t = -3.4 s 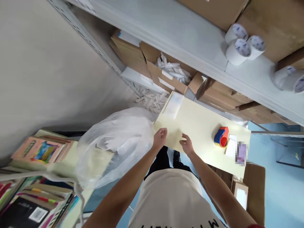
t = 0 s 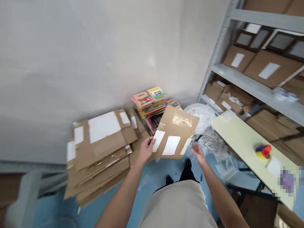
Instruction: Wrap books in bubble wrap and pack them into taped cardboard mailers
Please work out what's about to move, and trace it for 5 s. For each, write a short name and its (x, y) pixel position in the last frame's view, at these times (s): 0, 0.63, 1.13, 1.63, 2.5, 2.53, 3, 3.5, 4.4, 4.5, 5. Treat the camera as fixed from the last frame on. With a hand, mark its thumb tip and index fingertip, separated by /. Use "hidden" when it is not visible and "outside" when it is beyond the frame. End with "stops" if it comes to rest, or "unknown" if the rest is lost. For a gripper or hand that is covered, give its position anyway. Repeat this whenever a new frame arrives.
small brown cardboard mailer box: (174, 133) (256, 134) (271, 127) (263, 114) (264, 111) (264, 111) (268, 115) (262, 114) (264, 118) (264, 117) (262, 120)
left hand: (157, 138)/(157, 139) (232, 130)/(231, 131) (246, 123)/(246, 125) (242, 122)/(246, 119) (243, 120)/(243, 123) (244, 121)/(244, 124) (249, 126)/(249, 127) (240, 115)/(241, 115) (240, 120)/(240, 115) (240, 120)/(241, 114) (240, 122)/(242, 120)
right hand: (192, 148)/(194, 142) (262, 144)/(265, 139) (266, 143)/(262, 139) (268, 136)/(263, 134) (268, 131)/(263, 131) (268, 130)/(263, 130) (261, 133)/(280, 133) (263, 138)/(268, 132) (261, 133)/(270, 131) (261, 133)/(267, 129) (258, 137)/(259, 133)

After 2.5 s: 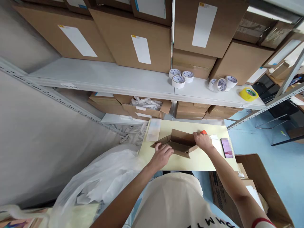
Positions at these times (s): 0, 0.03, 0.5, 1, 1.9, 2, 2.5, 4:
small brown cardboard mailer box: (178, 143) (178, 144) (185, 144) (181, 143) (183, 140) (182, 140) (183, 142) (184, 146)
left hand: (169, 151)/(172, 154) (171, 152)/(173, 155) (180, 152)/(180, 153) (163, 142)/(164, 140) (169, 141)/(165, 132) (169, 141)/(165, 130) (172, 141)/(172, 134) (188, 154)/(186, 141)
right hand: (199, 138)/(195, 138) (198, 137)/(195, 137) (195, 142)/(207, 132) (200, 147)/(199, 135) (195, 141)/(200, 128) (195, 142)/(197, 128) (196, 142)/(194, 134) (213, 133)/(208, 133)

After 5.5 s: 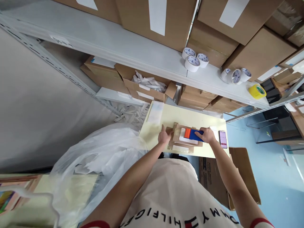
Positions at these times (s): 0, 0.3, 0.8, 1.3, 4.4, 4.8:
orange and blue tape dispenser: (193, 134) (194, 135) (198, 134) (205, 132) (209, 138) (209, 138)
left hand: (172, 131)/(170, 127) (181, 139)/(173, 127) (180, 142)/(182, 125) (188, 142)/(186, 124) (166, 140)/(167, 136) (165, 127)/(163, 125)
right hand: (195, 132)/(199, 134) (195, 132)/(198, 135) (199, 133)/(201, 135) (205, 132)/(206, 133) unknown

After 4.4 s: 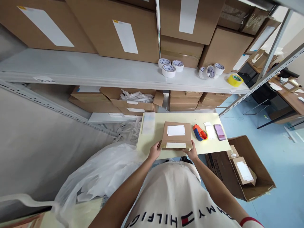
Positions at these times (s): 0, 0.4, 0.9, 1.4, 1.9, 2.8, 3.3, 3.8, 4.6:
white bubble-wrapped book: (149, 124) (149, 124) (149, 124) (149, 124) (149, 124) (149, 124) (155, 130) (164, 121) (184, 133)
small brown cardboard mailer box: (176, 136) (180, 137) (178, 137) (181, 135) (181, 132) stops
left hand: (163, 146)/(164, 142) (159, 134)/(158, 132) (170, 143)/(164, 138) (174, 146)/(164, 131) (176, 143)/(164, 131) (148, 127)/(141, 125) (147, 132)/(149, 127) (154, 122)/(157, 117) (177, 133)/(178, 128)

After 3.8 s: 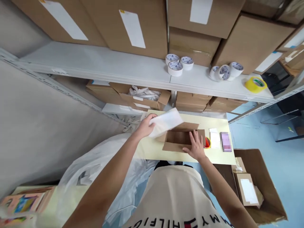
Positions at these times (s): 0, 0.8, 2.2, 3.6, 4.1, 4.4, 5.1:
white bubble-wrapped book: (165, 122) (184, 138) hidden hidden hidden hidden hidden
orange and blue tape dispenser: (207, 143) (207, 143) (207, 143) hidden (185, 135) (186, 137) (185, 138)
left hand: (153, 124)/(157, 118) (176, 138)/(178, 132) (167, 139)/(161, 135) (178, 147)/(178, 135) (177, 146)/(179, 137) (176, 132)/(179, 133) (163, 135)/(164, 137)
right hand: (182, 148)/(188, 132) (191, 148)/(200, 136) (194, 136)/(197, 125) unknown

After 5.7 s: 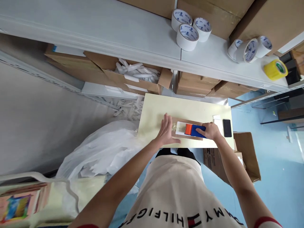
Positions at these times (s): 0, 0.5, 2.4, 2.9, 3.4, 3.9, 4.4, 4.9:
small brown cardboard mailer box: (187, 129) (183, 128) (177, 126) (181, 131) (181, 130) (183, 128) (187, 125) (194, 128)
orange and blue tape dispenser: (195, 130) (208, 130) (206, 131) (206, 131) (205, 130) (205, 129) (204, 129) (211, 140)
left hand: (181, 140)/(173, 116) (176, 137)/(180, 119) (165, 132)/(160, 123) (169, 124)/(168, 125) (175, 124)/(170, 117) (196, 135)/(191, 124) (201, 126)/(197, 117) (214, 130)/(208, 131)
right hand: (196, 128)/(201, 130) (206, 128)/(211, 131) (192, 138)/(195, 126) (196, 126)/(194, 130) (212, 128)/(209, 127) (220, 128)/(221, 126) (202, 135)/(201, 134) (212, 147)/(210, 148)

